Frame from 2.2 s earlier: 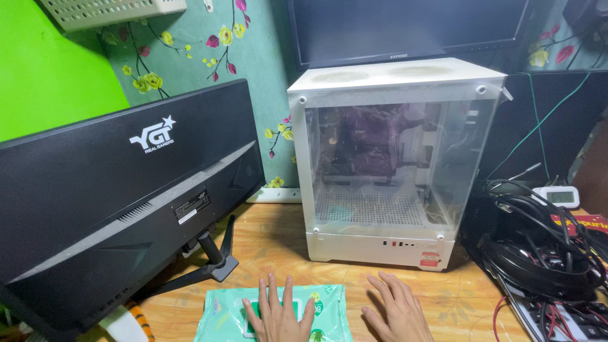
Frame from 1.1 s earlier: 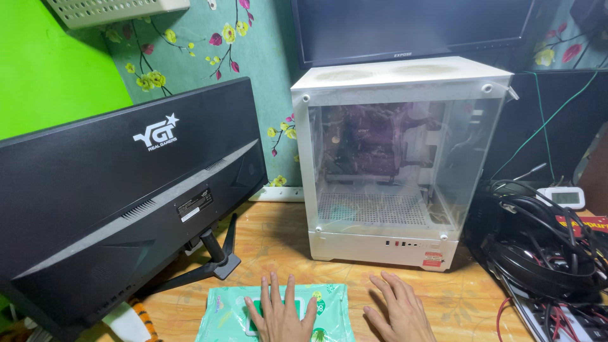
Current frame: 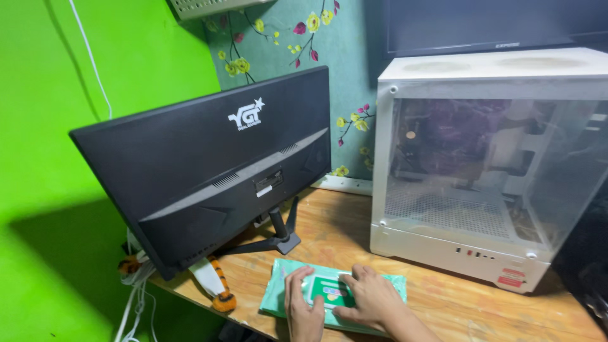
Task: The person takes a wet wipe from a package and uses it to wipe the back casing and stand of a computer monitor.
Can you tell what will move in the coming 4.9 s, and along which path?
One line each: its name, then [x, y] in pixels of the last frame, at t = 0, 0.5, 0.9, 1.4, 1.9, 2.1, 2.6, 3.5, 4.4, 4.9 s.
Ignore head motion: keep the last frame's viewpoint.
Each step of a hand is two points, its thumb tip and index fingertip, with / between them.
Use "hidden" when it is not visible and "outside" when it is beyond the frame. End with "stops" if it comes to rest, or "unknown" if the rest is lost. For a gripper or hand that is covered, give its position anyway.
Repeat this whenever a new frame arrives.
left hand: [317, 296]/[310, 269] [320, 317]/[321, 273] [332, 319]/[321, 313] [334, 321]/[317, 291] [334, 318]/[317, 282] [334, 321]/[331, 299] [339, 299]/[336, 293] [339, 297]/[340, 292] [329, 298]/[335, 291] [338, 299]/[339, 290]
right hand: [335, 312]/[344, 280] [336, 314]/[342, 274] [354, 308]/[354, 292] [330, 311]/[330, 277] [339, 309]/[325, 278] [342, 313]/[331, 289] [356, 297]/[359, 290] stops

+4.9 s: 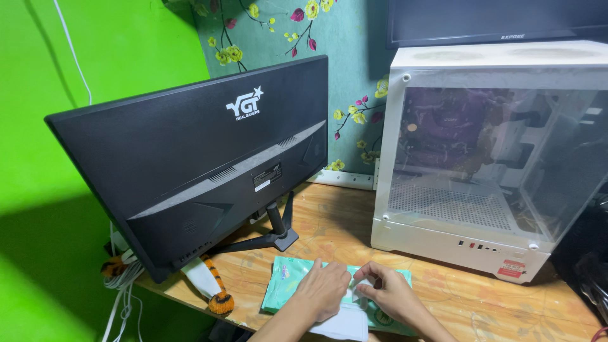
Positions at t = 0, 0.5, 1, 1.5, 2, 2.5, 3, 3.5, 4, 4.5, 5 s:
green wet wipes pack: [339, 295] [344, 290] [354, 289] [343, 291] [362, 306] [349, 266] stops
white wet wipe: hidden [343, 270] [268, 263] [271, 292] [286, 295] [328, 241] [309, 235] [176, 190] [222, 179] [180, 195] [223, 178]
left hand: [340, 295]/[341, 285] [337, 237]/[338, 241] [222, 184]/[225, 183] [279, 183]/[283, 192] [302, 196]/[302, 203] [320, 193]/[313, 174] [268, 226]/[259, 229] [77, 155]/[69, 150] [80, 160]/[68, 154] [82, 162]/[71, 157] [81, 162]/[74, 156]
right hand: [358, 288]/[358, 281] [354, 288]/[355, 273] [342, 306]/[340, 288] [343, 290]/[346, 255] [351, 302]/[360, 276] [342, 281]/[340, 258] [321, 216]/[318, 202] [177, 213]/[138, 206] [228, 197]/[197, 188] [183, 216]/[147, 202] [234, 195]/[202, 184]

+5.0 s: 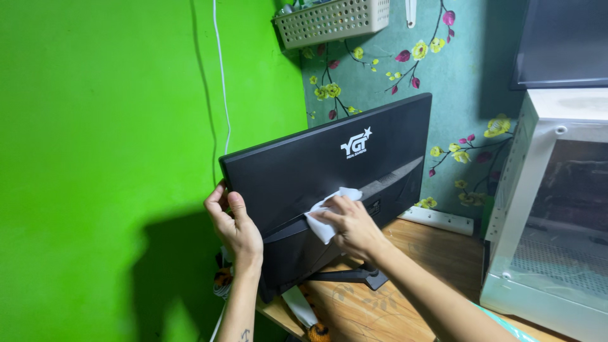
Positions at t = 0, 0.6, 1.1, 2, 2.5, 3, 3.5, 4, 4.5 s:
white wet wipe: [332, 212] [270, 174] [276, 235] [265, 160] [334, 136] [323, 139] [359, 130] [399, 108] [415, 99]
left hand: [234, 193]/[224, 186] [222, 196]/[228, 184] [184, 200]/[213, 184] [223, 189]/[220, 183] [305, 195]/[306, 173] [347, 226]/[349, 193] [374, 263]/[375, 241] [343, 242]/[317, 220] [347, 245]/[316, 220]
right hand: [341, 229]/[312, 215] [281, 190]/[246, 165] [285, 249]/[251, 249] [268, 159]/[252, 143] [341, 137]/[333, 120] [327, 144]/[318, 120] [360, 123]/[354, 110] [400, 106]/[398, 95] [420, 100]/[421, 94]

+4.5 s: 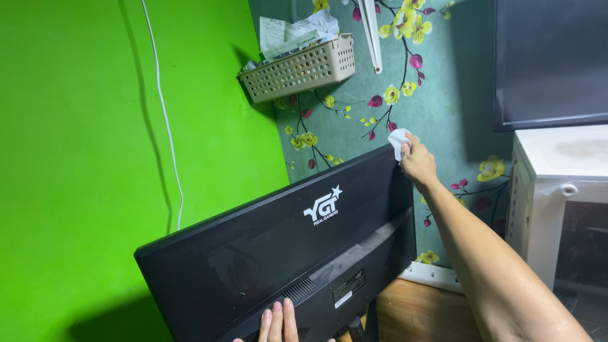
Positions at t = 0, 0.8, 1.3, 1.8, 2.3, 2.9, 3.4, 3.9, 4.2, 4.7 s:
white wet wipe: [399, 143] [346, 197] [409, 177] [392, 211] [217, 285] [145, 333] [306, 285] outside [291, 292] outside
black YGT monitor: [295, 256] [300, 263] [292, 262] [290, 274] [290, 274] [293, 278] [290, 290] [281, 295] [275, 301] [293, 285]
left hand: [326, 339]/[287, 305] outside/[292, 305] outside/[288, 304] outside/[289, 303] outside/[294, 317] outside [180, 303]/[147, 279] [185, 303]/[155, 276] [184, 305]/[152, 278] [181, 309]/[150, 282]
right hand: [404, 145]/[406, 138] [321, 210]/[333, 180] [399, 167]/[411, 162] [405, 186]/[403, 181] [245, 300]/[248, 242] [223, 319]/[206, 269] [299, 271]/[329, 242] outside/[235, 304] [293, 256]/[326, 241] outside/[248, 307]

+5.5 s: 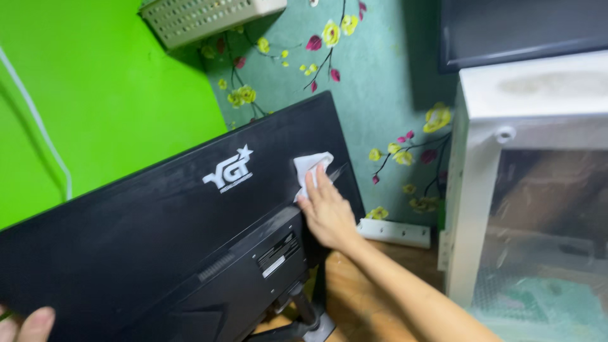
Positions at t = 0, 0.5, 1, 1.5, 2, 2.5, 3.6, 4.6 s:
white wet wipe: [313, 173] [303, 175] [300, 172] [300, 172] [300, 172] [282, 184] [242, 238] [284, 153]
black YGT monitor: [199, 237] [207, 226] [220, 225] [220, 217] [203, 224] [198, 218] [201, 212] [202, 208]
left hand: [67, 249]/[45, 231] [45, 265]/[35, 252] [217, 116]/[187, 122] [238, 133]/[206, 133] [224, 134]/[190, 127] [136, 145]/[140, 156] [141, 147]/[138, 153] [142, 148]/[137, 155]
right hand: [301, 199]/[310, 174] [312, 212]/[323, 178] [310, 307]/[321, 288] [304, 297]/[316, 278] [325, 254]/[329, 249] [262, 218]/[262, 193] [245, 229]/[259, 223] [269, 180]/[294, 141]

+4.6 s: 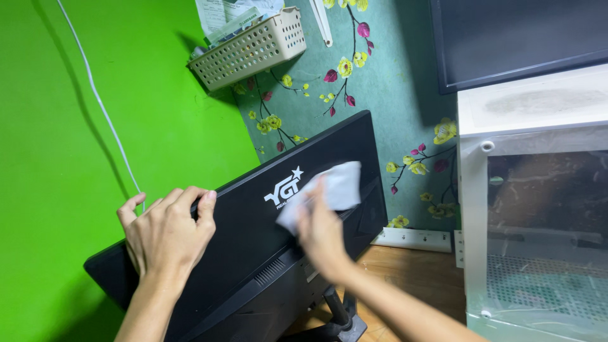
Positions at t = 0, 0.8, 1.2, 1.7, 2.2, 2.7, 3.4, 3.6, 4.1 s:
white wet wipe: [323, 195] [380, 167] [340, 227] [325, 272] [355, 191] [344, 153] [349, 209] [319, 246] [322, 269]
black YGT monitor: [257, 239] [262, 240] [261, 248] [261, 248] [261, 248] [258, 231] [260, 239] [262, 244] [267, 247]
left hand: [208, 194]/[202, 199] [205, 195]/[198, 201] [295, 210]/[272, 184] [324, 222]/[317, 229] [260, 162]/[240, 155] [270, 176]/[245, 178] [276, 180]/[245, 178] [272, 180]/[245, 176] [315, 249]/[310, 235]
right hand: [302, 211]/[322, 177] [381, 164]/[378, 164] [355, 170]/[343, 173] [379, 227]/[365, 208] [367, 172]/[362, 170] [332, 151]/[350, 131] [343, 204]/[354, 207] [312, 228]/[324, 233] [327, 227]/[323, 222]

